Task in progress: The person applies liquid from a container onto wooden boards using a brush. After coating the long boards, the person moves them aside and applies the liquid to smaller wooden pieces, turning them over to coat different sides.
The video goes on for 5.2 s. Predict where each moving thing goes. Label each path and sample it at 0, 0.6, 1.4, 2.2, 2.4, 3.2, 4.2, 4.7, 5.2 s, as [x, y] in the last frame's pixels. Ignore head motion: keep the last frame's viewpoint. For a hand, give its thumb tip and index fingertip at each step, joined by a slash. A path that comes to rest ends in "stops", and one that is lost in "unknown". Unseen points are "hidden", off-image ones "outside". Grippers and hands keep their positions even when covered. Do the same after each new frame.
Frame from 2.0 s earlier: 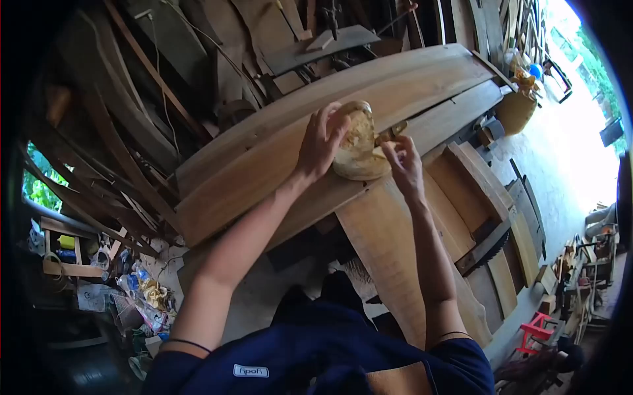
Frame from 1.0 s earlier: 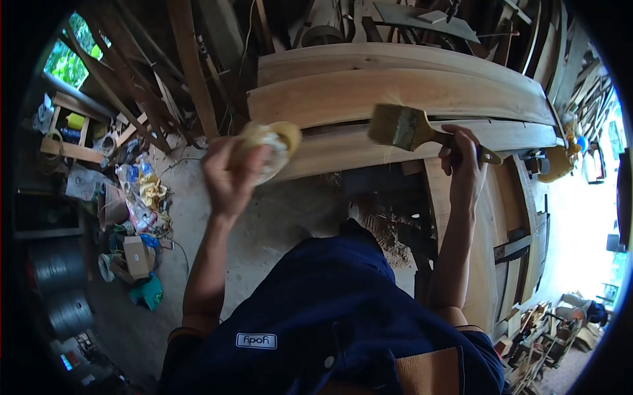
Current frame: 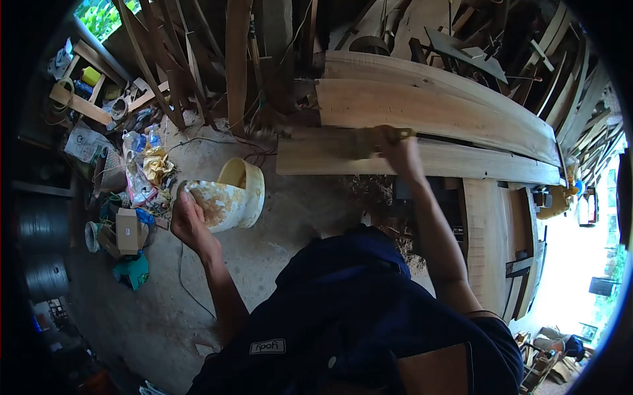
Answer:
cut-open white plastic jug: [226, 197] [223, 175] [325, 88] [381, 72] [378, 76] [252, 91] [296, 81] [262, 91] [275, 77]
wide paintbrush: [374, 140] [388, 146] [512, 172] [542, 170] [525, 160] [448, 151] [323, 94] [425, 99] [421, 92]
left hand: [179, 193]/[195, 209] [173, 171]/[188, 192] [252, 54]/[266, 91] outside/[361, 38] [356, 2]/[365, 42] [173, 73]/[191, 97] [308, 96]/[286, 90] [244, 78]/[240, 84] [239, 56]/[241, 70]
right hand: [379, 132]/[377, 132] [388, 147]/[387, 139] [513, 168]/[511, 166] [541, 169]/[541, 168] [523, 166]/[522, 164] [450, 168]/[443, 143] [306, 92]/[303, 83] [420, 92]/[421, 89] [424, 87]/[422, 86]

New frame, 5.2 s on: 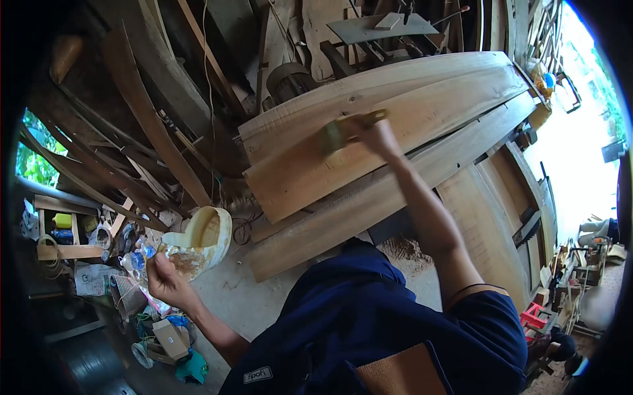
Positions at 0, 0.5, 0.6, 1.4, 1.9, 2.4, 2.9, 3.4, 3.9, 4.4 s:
cut-open white plastic jug: [196, 245] [202, 242] [203, 234] [204, 225] [208, 225] [226, 203] [220, 213] [223, 192] [187, 210] [189, 208]
wide paintbrush: [348, 129] [370, 130] [338, 157] [423, 118] [462, 89] [432, 90] [501, 96] [376, 123] [223, 200] [260, 132]
left hand: [156, 255]/[167, 257] [158, 250]/[170, 254] [155, 243]/[167, 247] [151, 234]/[156, 229] [148, 246]/[158, 241] [156, 216]/[177, 224] [149, 224]/[168, 230] [179, 183]/[187, 197] [188, 210]/[182, 218] [159, 205]/[165, 215]
right hand: [348, 123]/[347, 121] [366, 132]/[362, 124] [335, 162]/[330, 155] [419, 119]/[415, 112] [465, 83]/[462, 82] [431, 92]/[427, 88] [499, 92]/[498, 92] [376, 125]/[370, 115] [213, 214]/[207, 202] [258, 132]/[258, 130]

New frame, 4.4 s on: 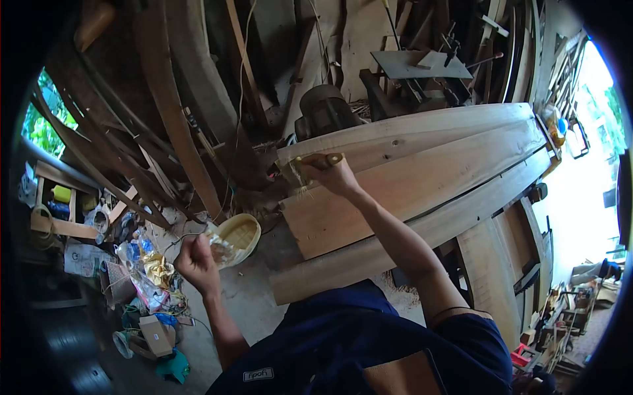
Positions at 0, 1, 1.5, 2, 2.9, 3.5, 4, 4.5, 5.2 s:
cut-open white plastic jug: [232, 242] [236, 226] [242, 230] [255, 238] [222, 324] [278, 355] [343, 353] [401, 343] [413, 335]
wide paintbrush: [311, 166] [314, 133] [470, 113] [419, 128] [326, 178] [343, 337] [499, 260] [505, 292] [512, 309]
left hand: [198, 234]/[203, 244] [186, 226]/[194, 233] [189, 226]/[193, 226] [200, 236]/[211, 246] [182, 332]/[192, 332] [249, 355]/[248, 355] [310, 363]/[308, 366] [378, 357]/[370, 355] [393, 349]/[383, 353]
right hand: [309, 166]/[307, 163] [314, 134]/[318, 134] [471, 109]/[470, 108] [421, 130]/[421, 128] [329, 172]/[324, 164] [338, 341]/[333, 331] [498, 262]/[502, 257] [505, 293]/[508, 289] [511, 309]/[513, 307]

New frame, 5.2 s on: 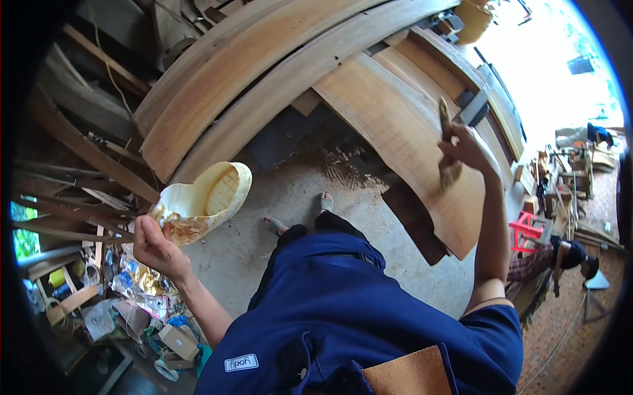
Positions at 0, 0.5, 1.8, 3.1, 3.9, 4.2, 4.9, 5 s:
cut-open white plastic jug: [203, 203] [214, 212] [279, 76] [304, 35] [303, 43] [299, 75] [316, 208] [322, 233]
wide paintbrush: [447, 146] [378, 61] [306, 70] [416, 34] [440, 46] [421, 37] [385, 191] [368, 224]
left hand: [140, 216]/[157, 230] [153, 236]/[172, 244] [262, 62]/[260, 79] [270, 25]/[269, 46] [260, 30]/[261, 53] [251, 62]/[255, 94] [311, 208]/[301, 216] [319, 234]/[308, 240]
right hand: [442, 146]/[448, 144] [380, 55]/[381, 57] [306, 81]/[308, 75] [416, 26]/[416, 31] [443, 38]/[443, 41] [424, 33]/[425, 34] [385, 196]/[380, 189] [363, 231]/[358, 224]

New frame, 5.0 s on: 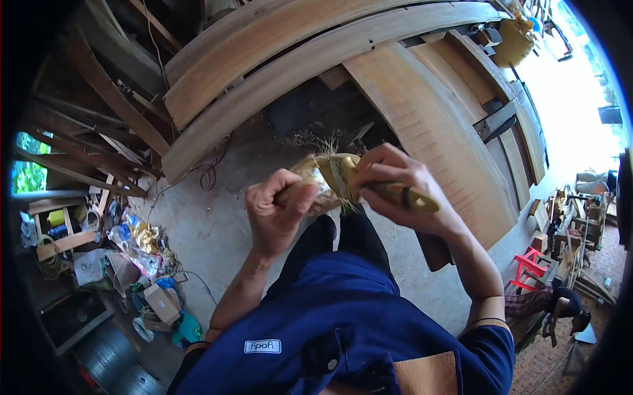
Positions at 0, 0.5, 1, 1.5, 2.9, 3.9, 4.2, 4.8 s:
cut-open white plastic jug: [321, 184] [363, 267] [471, 315] [473, 276] [539, 289] [506, 255] [492, 265] [507, 286]
wide paintbrush: [374, 186] [399, 268] [528, 290] [534, 233] [560, 187] [512, 192] [507, 210] [527, 209]
wide live-edge wooden board: [440, 138] [440, 138] [440, 138] [440, 138] [440, 138] [422, 171] [413, 184] [429, 194]
left hand: [317, 183]/[305, 191] [356, 273]/[343, 277] [461, 336]/[441, 342] [469, 352]/[441, 325] [538, 329]/[532, 323] [493, 253]/[487, 248] [475, 283]/[464, 272] [498, 290]/[489, 284]
right hand: [367, 193]/[363, 183] [393, 277]/[385, 269] [526, 295]/[530, 290] [541, 232]/[538, 228] [560, 189]/[558, 188] [502, 187]/[499, 186] [498, 211]/[494, 209] [524, 210]/[516, 217]

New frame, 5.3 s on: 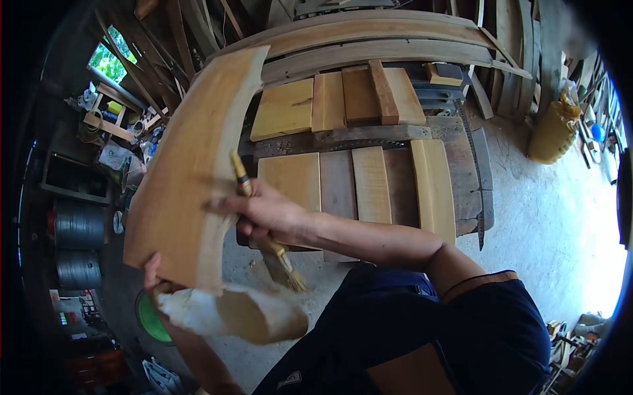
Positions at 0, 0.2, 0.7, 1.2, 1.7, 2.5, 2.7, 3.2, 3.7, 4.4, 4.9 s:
cut-open white plastic jug: [235, 313] [295, 288] [368, 252] [368, 243] [372, 236] [364, 277] [309, 299] [206, 299] [194, 292] [198, 296] [199, 289]
wide paintbrush: [265, 232] [354, 184] [552, 217] [534, 229] [517, 227] [465, 256] [370, 296] [282, 175] [265, 222] [248, 213] [278, 260]
wide live-edge wooden board: [196, 168] [253, 129] [499, 162] [485, 172] [470, 172] [467, 154] stops
left hand: [154, 257]/[169, 243] [188, 224]/[218, 205] [339, 170]/[349, 156] [308, 189]/[317, 174] [305, 194]/[313, 177] [337, 268]/[337, 276] [299, 296]/[300, 310] [183, 296]/[194, 301] [162, 295]/[176, 298] [163, 303]/[179, 308] [155, 314]/[173, 310]
right hand: [217, 201]/[216, 211] [316, 156]/[302, 161] [543, 205]/[535, 185] [525, 218]/[518, 209] [507, 211]/[507, 215] [500, 269]/[464, 245] [351, 317]/[340, 299] [279, 182]/[280, 172] [266, 224]/[260, 219] [246, 213]/[244, 210] [278, 264]/[273, 260]

